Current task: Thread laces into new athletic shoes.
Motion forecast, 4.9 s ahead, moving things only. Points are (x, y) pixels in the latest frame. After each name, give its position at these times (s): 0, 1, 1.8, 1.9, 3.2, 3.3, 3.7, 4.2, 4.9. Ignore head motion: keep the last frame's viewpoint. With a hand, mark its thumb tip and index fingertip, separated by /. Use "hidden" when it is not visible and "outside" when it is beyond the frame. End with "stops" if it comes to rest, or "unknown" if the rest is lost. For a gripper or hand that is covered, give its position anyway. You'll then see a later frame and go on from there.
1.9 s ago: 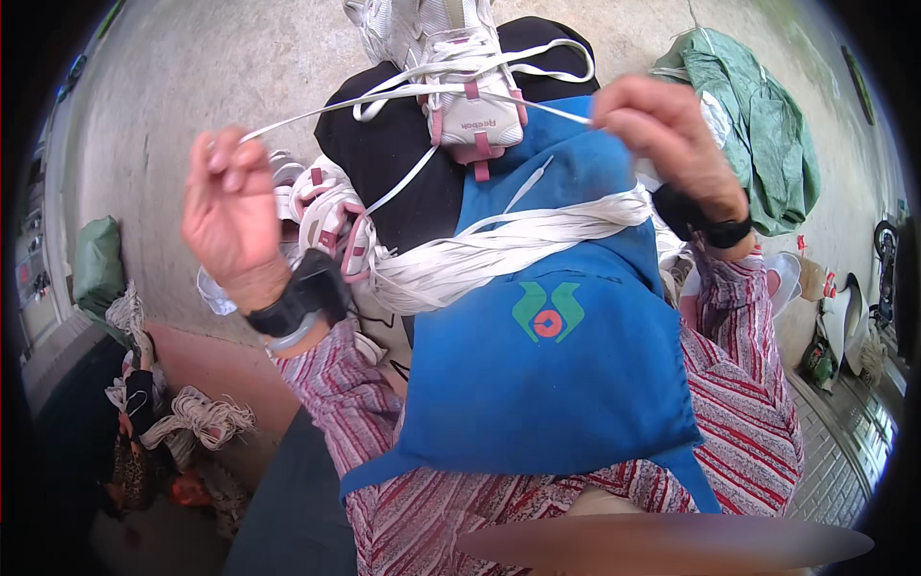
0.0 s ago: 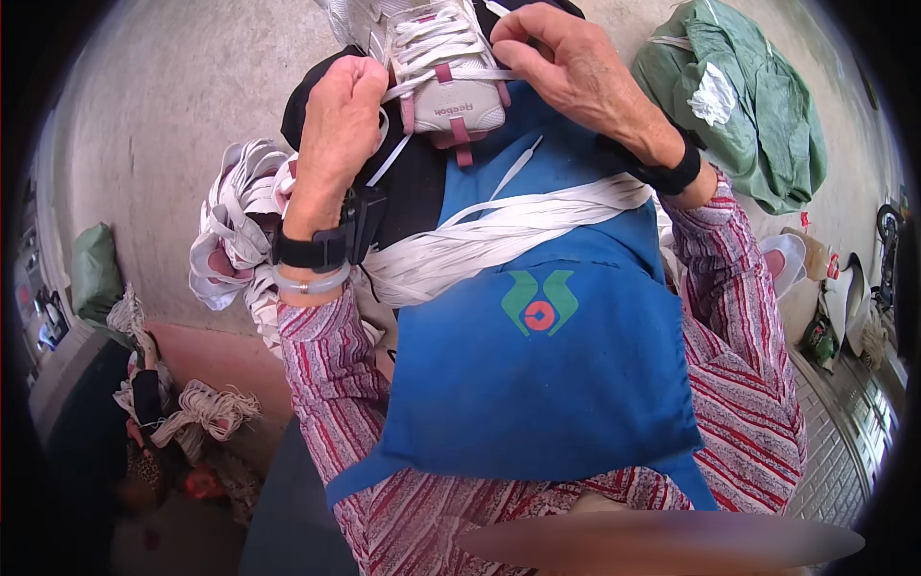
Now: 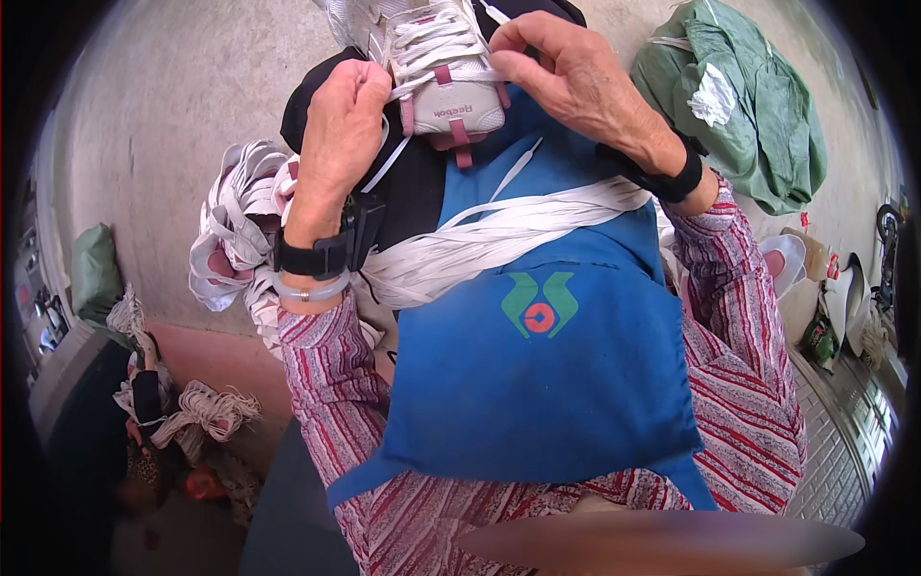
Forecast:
left hand: (400, 65)/(398, 80) (405, 89)/(393, 96) (428, 89)/(412, 77) (427, 90)/(411, 78) (413, 106)/(421, 89) (422, 94)/(429, 78) (428, 81)/(439, 60) (418, 77)/(423, 55) (346, 106)/(344, 112)
right hand: (505, 61)/(509, 50) (523, 81)/(518, 71) (506, 71)/(506, 60) (506, 71)/(505, 59) (484, 63)/(464, 50) (483, 66)/(462, 59) (465, 39)/(472, 78) (469, 60)/(495, 88) (511, 64)/(519, 64)

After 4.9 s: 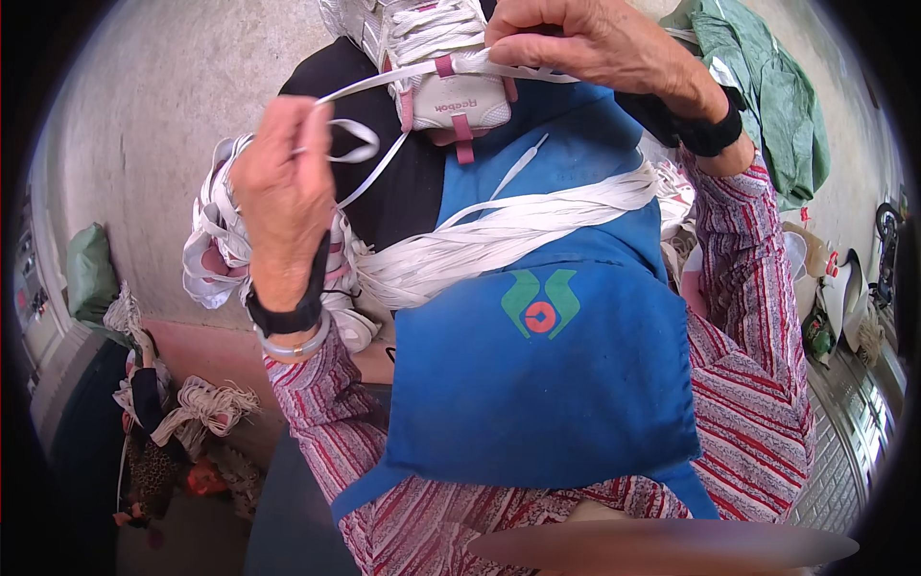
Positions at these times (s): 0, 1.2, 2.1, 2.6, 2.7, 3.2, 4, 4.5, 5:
left hand: (321, 108)/(320, 114) (392, 104)/(380, 83) (408, 86)/(410, 61) (410, 81)/(405, 62) (411, 82)/(405, 62) (424, 78)/(422, 76) (105, 354)/(100, 343) (368, 95)/(365, 92) (421, 68)/(401, 64)
right hand: (499, 58)/(507, 57) (567, 77)/(567, 68) (491, 74)/(496, 60) (482, 75)/(488, 61) (478, 75)/(487, 61) (486, 80)/(479, 60) (573, 73)/(550, 53) (511, 46)/(499, 26) (487, 35)/(499, 39)

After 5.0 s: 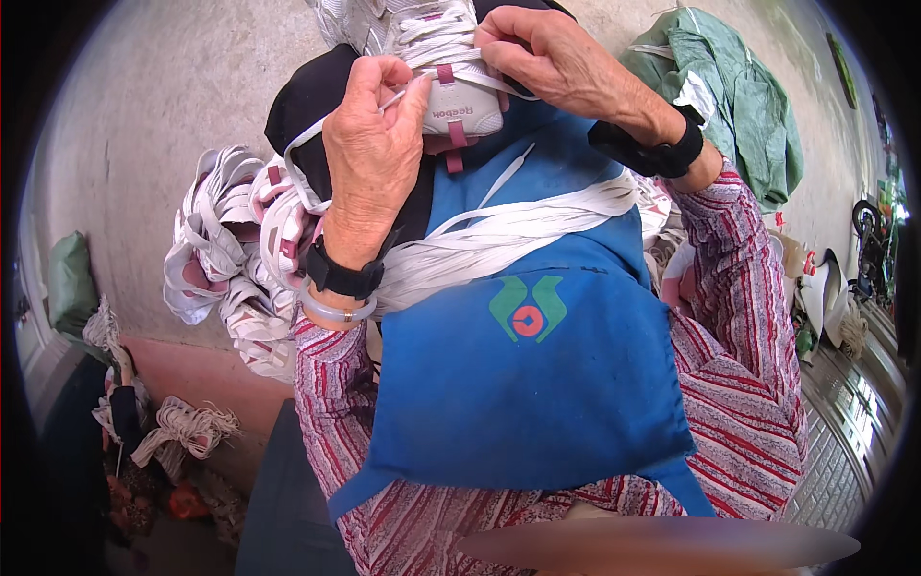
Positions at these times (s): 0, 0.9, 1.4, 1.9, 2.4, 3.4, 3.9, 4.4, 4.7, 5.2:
white and pink Reebok sneaker: (443, 59) (440, 60) (441, 65) (449, 85) (447, 85) (450, 76) (451, 69) (453, 70) (462, 69) (435, 58)
left hand: (428, 77)/(409, 71) (380, 105)/(367, 103) (398, 98)/(388, 87) (415, 67)/(404, 64) (432, 88)/(435, 68) (417, 94)/(424, 72) (423, 79)/(417, 70) (424, 83)/(416, 81) (437, 81)/(433, 77) (382, 132)/(381, 117)
right hand: (492, 48)/(502, 53) (493, 27)/(502, 36) (497, 93)/(497, 73) (504, 79)/(510, 65) (486, 107)/(475, 86) (502, 75)/(506, 60) (484, 75)/(495, 72) (479, 73)/(495, 77) (478, 70)/(497, 78) (538, 96)/(525, 75)

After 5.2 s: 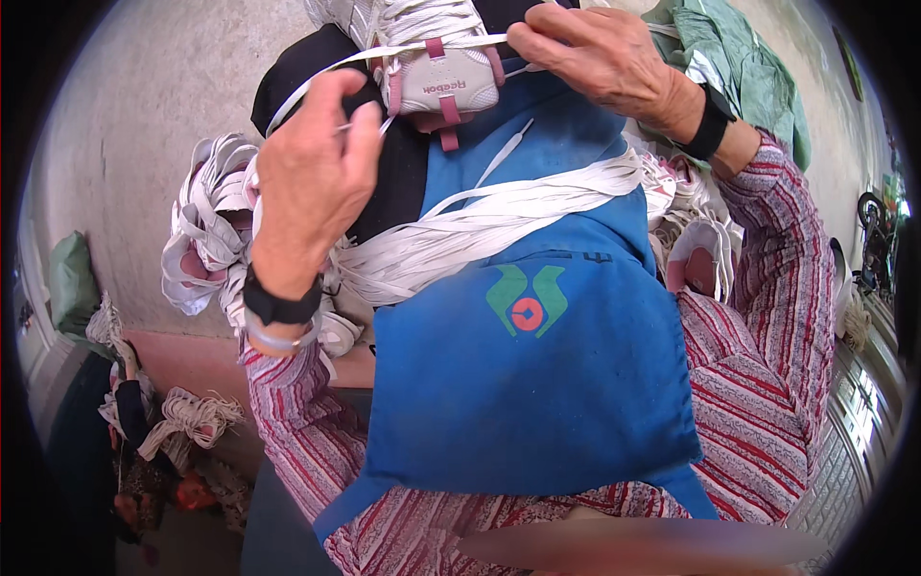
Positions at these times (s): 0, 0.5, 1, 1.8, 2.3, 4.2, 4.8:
white flat shoelace: (433, 46) (415, 41) (414, 38) (410, 47) (405, 49) (412, 19) (411, 9)
white and pink Reebok sneaker: (433, 43) (433, 43) (433, 43) (433, 43) (395, 16) outside outside
left hand: (361, 107)/(359, 91) (102, 330)/(95, 329) (352, 112)/(362, 95) (348, 68)/(346, 57) (353, 65)/(351, 68) (424, 47)/(416, 28) (448, 27)/(433, 22)
right hand: (535, 61)/(518, 38) (541, 51)/(539, 25) (562, 34)/(553, 19) (556, 132)/(552, 122) (510, 75)/(515, 64) (452, 72)/(464, 46) (449, 41)/(453, 19)

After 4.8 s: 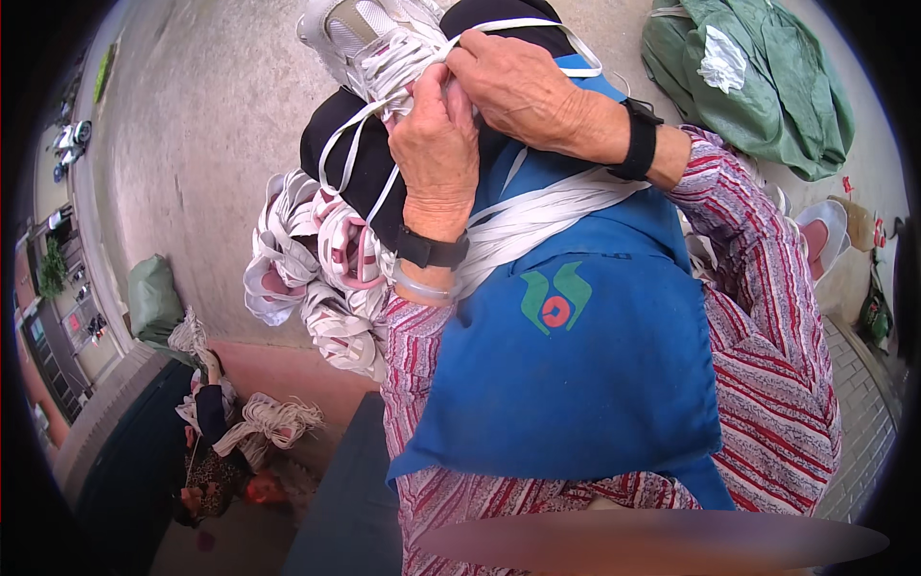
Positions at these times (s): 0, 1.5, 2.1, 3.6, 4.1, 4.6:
white flat shoelace: (429, 63) (455, 108) (447, 96) (443, 89) (429, 98) (441, 89)
white and pink Reebok sneaker: (397, 60) (420, 71) (420, 65) (430, 79) stops
left hand: (460, 75)/(449, 71) (532, 211)/(531, 222) (413, 94)/(409, 90) (237, 297)/(249, 291) (237, 286)/(236, 258) (403, 136)/(406, 131)
right hand: (467, 85)/(466, 65) (473, 125)/(458, 150) (470, 151)/(461, 172) (544, 11)/(544, 19) (569, 18)/(565, 9) (553, 124)/(549, 118)

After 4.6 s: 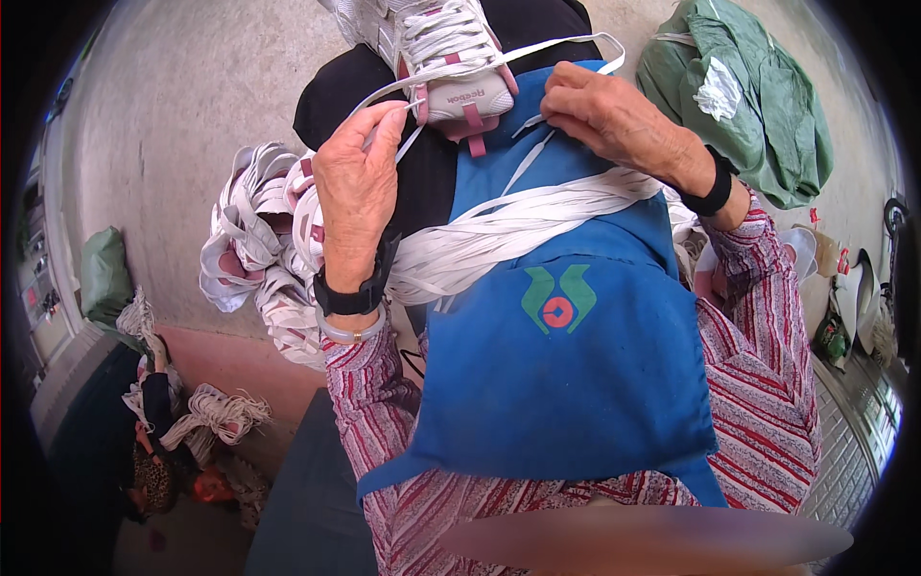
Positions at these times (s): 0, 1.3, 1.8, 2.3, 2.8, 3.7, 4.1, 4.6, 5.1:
white flat shoelace: (452, 69) (457, 70) (453, 69) (445, 71) (420, 69) (461, 60) (453, 66) (451, 62) (445, 57)
white and pink Reebok sneaker: (449, 52) (449, 52) (449, 52) (448, 55) (427, 54) (453, 38) (447, 46) (454, 46) (454, 43)
left hand: (403, 112)/(404, 108) (407, 77)/(411, 87) (405, 82)/(410, 85) (423, 111)/(399, 88) (388, 94)/(385, 90) (421, 98)/(437, 69) (419, 104)/(422, 89) (424, 101)/(415, 79) (420, 84)/(414, 73)
right hand: (558, 124)/(555, 117) (535, 58)/(528, 47) (529, 43)/(529, 42) (513, 57)/(516, 57) (490, 93)/(501, 67) (520, 70)/(502, 50) (503, 147)/(499, 141) (460, 103)/(458, 87) (446, 96)/(442, 78)

